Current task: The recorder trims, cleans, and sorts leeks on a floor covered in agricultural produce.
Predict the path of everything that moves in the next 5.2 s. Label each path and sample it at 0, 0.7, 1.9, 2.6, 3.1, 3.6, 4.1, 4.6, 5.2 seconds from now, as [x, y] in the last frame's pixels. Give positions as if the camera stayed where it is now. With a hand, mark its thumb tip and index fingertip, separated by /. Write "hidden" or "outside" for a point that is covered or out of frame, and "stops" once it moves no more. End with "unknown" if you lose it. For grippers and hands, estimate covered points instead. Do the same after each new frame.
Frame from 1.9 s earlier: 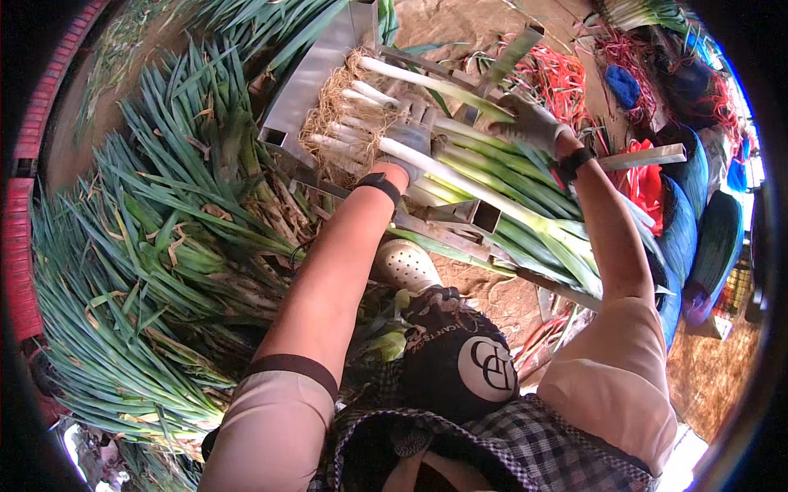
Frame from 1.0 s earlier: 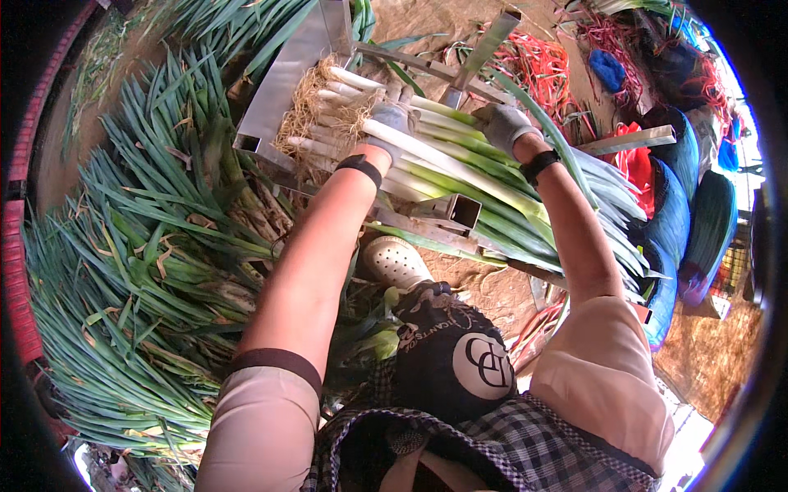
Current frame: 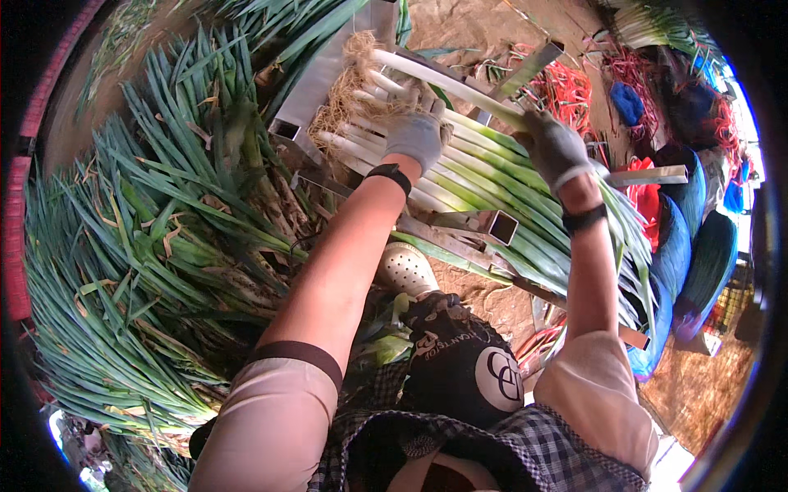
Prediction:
trimmed white-stemmed leek: [505, 113] [496, 127] hidden hidden hidden hidden hidden hidden hidden
thick leek with pale green neck: hidden hidden hidden hidden [219, 228] [225, 228] [196, 318] [194, 482] [185, 460]
left hand: [447, 122]/[438, 94] [448, 124]/[441, 98] [165, 396]/[165, 385] [195, 435]/[186, 423] [190, 443]/[182, 428] [180, 440]/[182, 423] [191, 430]/[193, 418] [230, 418]/[238, 398] outside
right hand: [523, 133]/[528, 121] [507, 130]/[512, 129] outside [296, 337]/[306, 310] [290, 260]/[289, 251] [290, 279]/[294, 255] [239, 345]/[241, 336] outside/[298, 487] [391, 465]/[385, 457]

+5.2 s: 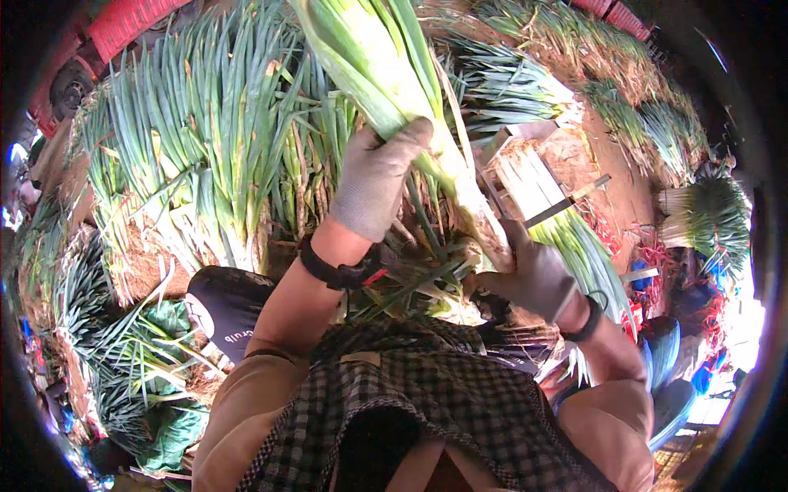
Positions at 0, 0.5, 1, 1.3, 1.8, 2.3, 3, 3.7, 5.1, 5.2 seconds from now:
thick leek with pale green neck: [425, 135] [358, 137] [339, 211] [364, 190] [303, 196] [320, 175] [319, 183] [282, 169] [221, 188] [236, 187]
left hand: [423, 121]/[430, 117] [425, 234]/[425, 216] [318, 194]/[323, 185] [350, 173]/[354, 162] [300, 179]/[296, 171] [304, 173]/[309, 165] [357, 218]/[364, 214] [275, 158]/[291, 140] [211, 173]/[204, 165] [233, 172]/[226, 163]
right hand: [488, 274]/[507, 244] [439, 244]/[443, 215] [418, 313]/[423, 295] [382, 219]/[386, 190] [425, 286]/[422, 267] [368, 258]/[372, 233] [356, 289]/[344, 254] [352, 271]/[353, 251] [420, 198]/[432, 190] [357, 188]/[367, 159]

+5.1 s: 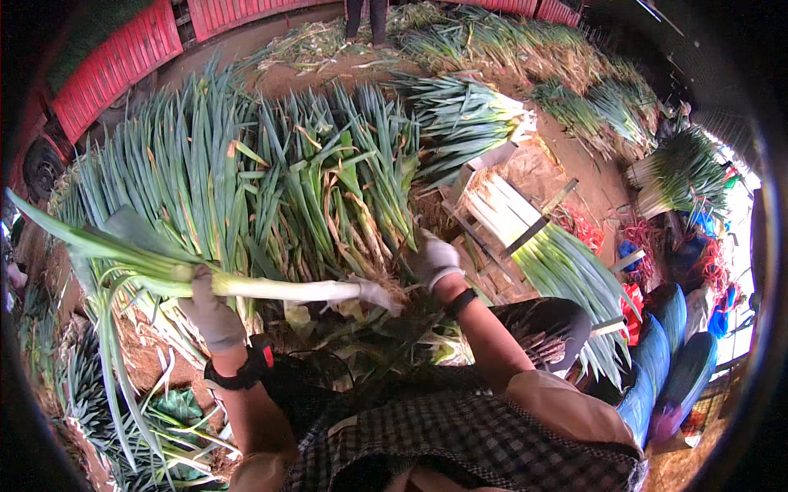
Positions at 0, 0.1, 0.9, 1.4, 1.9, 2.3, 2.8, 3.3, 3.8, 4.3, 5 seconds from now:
thick leek with pale green neck: [209, 280] [224, 278] [289, 266] [316, 275] [321, 271] [303, 265] [232, 242] [248, 219] [279, 189] [261, 227] [198, 296]
left hand: [197, 271]/[189, 262] [219, 267]/[210, 257] [279, 264]/[280, 250] [311, 275]/[311, 267] [327, 273]/[320, 262] [313, 267]/[307, 260] [231, 235]/[225, 231] [237, 235]/[238, 226] [282, 231]/[290, 220] [268, 255]/[269, 239] [339, 314]/[345, 308]
right hand: [401, 254]/[410, 243] [341, 262]/[343, 230] [305, 274]/[308, 268] [326, 286]/[326, 249] [345, 301]/[342, 284] [327, 330]/[324, 324] [352, 305]/[355, 273] [360, 304]/[374, 280] [372, 316]/[369, 299] [369, 334]/[360, 325] [378, 368]/[360, 354]

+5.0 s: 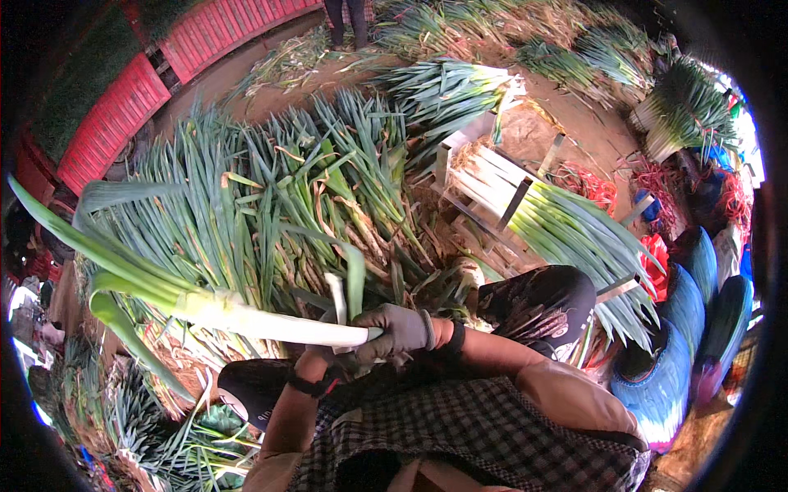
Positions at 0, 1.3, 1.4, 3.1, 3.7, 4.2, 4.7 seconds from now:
thick leek with pale green neck: [203, 307] [256, 219] [263, 211] [211, 271] [412, 109] [650, 162] [550, 160]
left hand: [344, 311]/[350, 304] [303, 269]/[290, 255] [316, 272]/[299, 254] [272, 275]/[277, 280] [370, 254]/[374, 239] [319, 266]/[324, 265] [354, 268]/[359, 269]
right hand: [365, 356]/[352, 344] [365, 294]/[379, 273] [366, 293]/[380, 275] [375, 290]/[373, 263] [460, 260]/[462, 235] [629, 223]/[625, 223] [567, 304]/[566, 289]

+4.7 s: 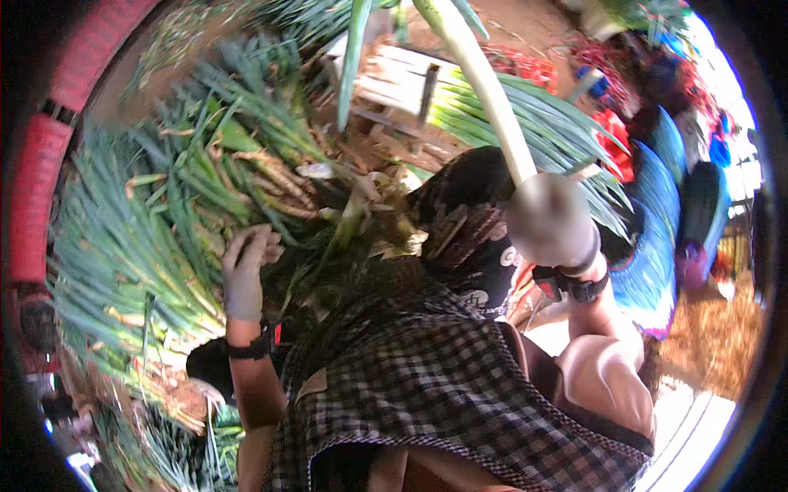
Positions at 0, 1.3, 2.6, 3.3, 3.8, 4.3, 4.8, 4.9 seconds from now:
thick leek with pale green neck: [462, 43] [586, 64] stops
leek with long blue-green leaves: hidden hidden [249, 156] [249, 156] [246, 136] [203, 207] [126, 256] [133, 246]
left hand: [256, 232]/[264, 229] [243, 239]/[256, 245] [162, 285]/[166, 274] [197, 299]/[203, 295] [214, 298]/[215, 295] [218, 249]/[227, 245] [156, 264]/[163, 236] [165, 257]/[168, 233]
right hand: [510, 211]/[505, 191] [572, 39]/[578, 4] [317, 167]/[315, 157] [326, 199]/[329, 191] [264, 167]/[266, 171] [272, 247]/[262, 226] [270, 280]/[279, 246] [274, 273]/[285, 242]

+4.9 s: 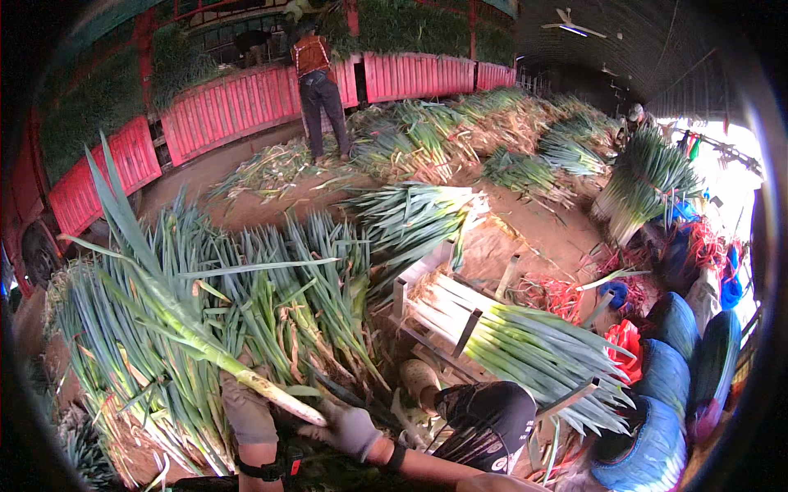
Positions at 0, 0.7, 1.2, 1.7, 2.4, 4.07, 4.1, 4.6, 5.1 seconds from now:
leek with long blue-green leaves: [203, 344] [249, 326] [210, 356] [172, 389] [183, 382] [215, 352] [211, 359] [216, 352] [208, 357]
left hand: [222, 369]/[231, 354] [260, 387]/[273, 386] [224, 370]/[234, 365] [313, 429]/[323, 433] [177, 386]/[195, 369] [205, 410]/[224, 409] [206, 402]/[225, 397] [233, 375]/[242, 366] [235, 384]/[240, 372]
right hand: [306, 430]/[323, 412] [336, 419]/[341, 401] [316, 435]/[309, 434] [299, 452]/[298, 467] [312, 454]/[307, 438] [316, 447]/[317, 430] [313, 449]/[314, 432] [312, 432]/[327, 422] [312, 433]/[326, 422]

